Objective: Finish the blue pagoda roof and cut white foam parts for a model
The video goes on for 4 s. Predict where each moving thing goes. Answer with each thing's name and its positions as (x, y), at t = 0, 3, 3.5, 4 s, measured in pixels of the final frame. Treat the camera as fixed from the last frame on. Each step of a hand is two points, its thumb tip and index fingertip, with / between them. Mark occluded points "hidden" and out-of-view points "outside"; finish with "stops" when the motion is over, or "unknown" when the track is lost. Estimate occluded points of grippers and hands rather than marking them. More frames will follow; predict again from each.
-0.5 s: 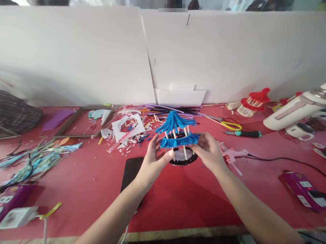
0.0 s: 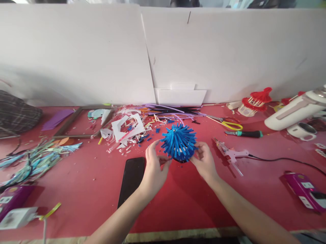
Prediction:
scissors with yellow and red handles: (227, 123) hidden (221, 129) (205, 144)

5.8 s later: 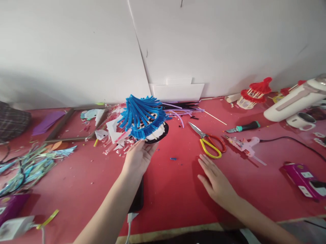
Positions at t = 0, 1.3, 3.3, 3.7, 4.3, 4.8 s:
blue pipe-cleaner pagoda model: (145, 120) (123, 117) (162, 137) (173, 151) (180, 144) (180, 148)
left hand: (140, 131)/(143, 131) (123, 129)/(127, 128) (146, 138)/(149, 137) unknown
right hand: (200, 174)/(197, 159) (153, 127)/(156, 120) (205, 129)/(192, 130) (195, 143)/(187, 143) (199, 139)/(188, 136) (203, 138)/(191, 137)

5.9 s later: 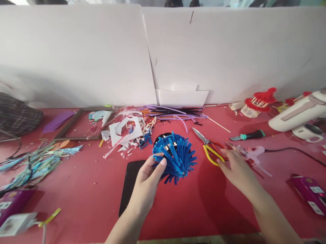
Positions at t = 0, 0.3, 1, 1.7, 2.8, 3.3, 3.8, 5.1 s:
blue pipe-cleaner pagoda model: (174, 157) (179, 165) (179, 168) (180, 171) (178, 167) (178, 169) (178, 171) (186, 190)
scissors with yellow and red handles: (210, 148) (210, 148) (230, 177) (233, 189) (236, 189) (234, 192) (235, 193) (239, 195)
left hand: (165, 160)/(165, 156) (170, 164)/(170, 161) (168, 164)/(169, 162) (171, 166)/(173, 162) (173, 167)/(173, 167) (174, 169)/(174, 170) (172, 170)/(172, 170) (177, 170)/(178, 174)
right hand: (220, 159)/(218, 153) (215, 155)/(215, 150) (217, 179)/(230, 183) (224, 193)/(234, 193) (226, 193)/(239, 196) (223, 196)/(237, 198) (222, 201)/(239, 203) (223, 199)/(241, 207)

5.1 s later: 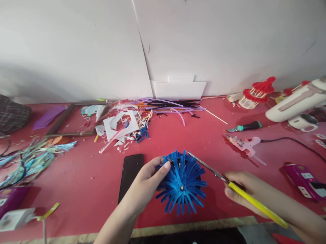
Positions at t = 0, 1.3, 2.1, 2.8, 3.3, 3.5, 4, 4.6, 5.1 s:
blue pipe-cleaner pagoda model: (181, 182) (181, 182) (182, 177) (181, 177) (182, 179) (181, 180) (180, 176) stops
scissors with yellow and red handles: (233, 186) (229, 185) (227, 183) (227, 182) (226, 184) (226, 183) (228, 183) (227, 184) (227, 186)
left hand: (172, 163)/(174, 167) (171, 163)/(171, 170) (169, 169)/(162, 161) (169, 163)/(165, 157) (168, 165)/(164, 159) (168, 163)/(165, 159) (174, 155)/(172, 151) (166, 162)/(163, 155) (172, 180)/(158, 160)
right hand: (218, 188)/(235, 194) (214, 188)/(233, 193) (210, 186)/(233, 191) (215, 184)/(232, 192) (212, 184)/(234, 194) (212, 185)/(233, 193) (221, 180)/(236, 194) (216, 183)/(234, 195) (211, 186)/(232, 196)

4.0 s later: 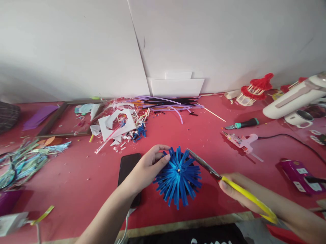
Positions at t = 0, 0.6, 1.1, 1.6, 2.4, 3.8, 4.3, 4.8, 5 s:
blue pipe-cleaner pagoda model: (178, 176) (178, 175) (178, 175) (177, 175) (177, 174) (175, 174) (175, 172) (173, 168) (173, 169)
left hand: (172, 155)/(169, 151) (164, 162)/(161, 155) (170, 180)/(155, 160) (168, 177)/(154, 156) (166, 176)/(153, 155) (161, 167)/(157, 157) (164, 160)/(163, 157) (166, 152)/(165, 149) (165, 152)/(165, 149)
right hand: (219, 179)/(234, 192) (214, 182)/(232, 193) (210, 185)/(230, 193) unknown

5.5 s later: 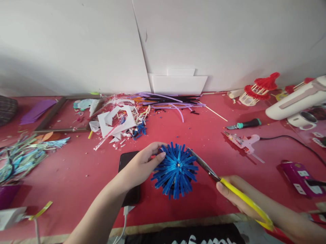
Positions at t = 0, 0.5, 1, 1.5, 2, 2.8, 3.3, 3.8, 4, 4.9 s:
left hand: (168, 153)/(168, 147) (164, 155)/(164, 148) (163, 175)/(154, 158) (162, 169)/(161, 160) (165, 169)/(160, 155) (164, 160)/(162, 149) (164, 160)/(163, 150) (163, 161)/(162, 151) (163, 161)/(162, 151) (166, 165)/(162, 155)
right hand: (214, 181)/(232, 195) (213, 182)/(230, 195) (210, 182)/(228, 193) (213, 180)/(229, 193) (212, 183)/(230, 193) (219, 180)/(231, 196) (216, 181)/(226, 198) (216, 180)/(227, 193) (215, 182)/(226, 197) (216, 180)/(226, 194)

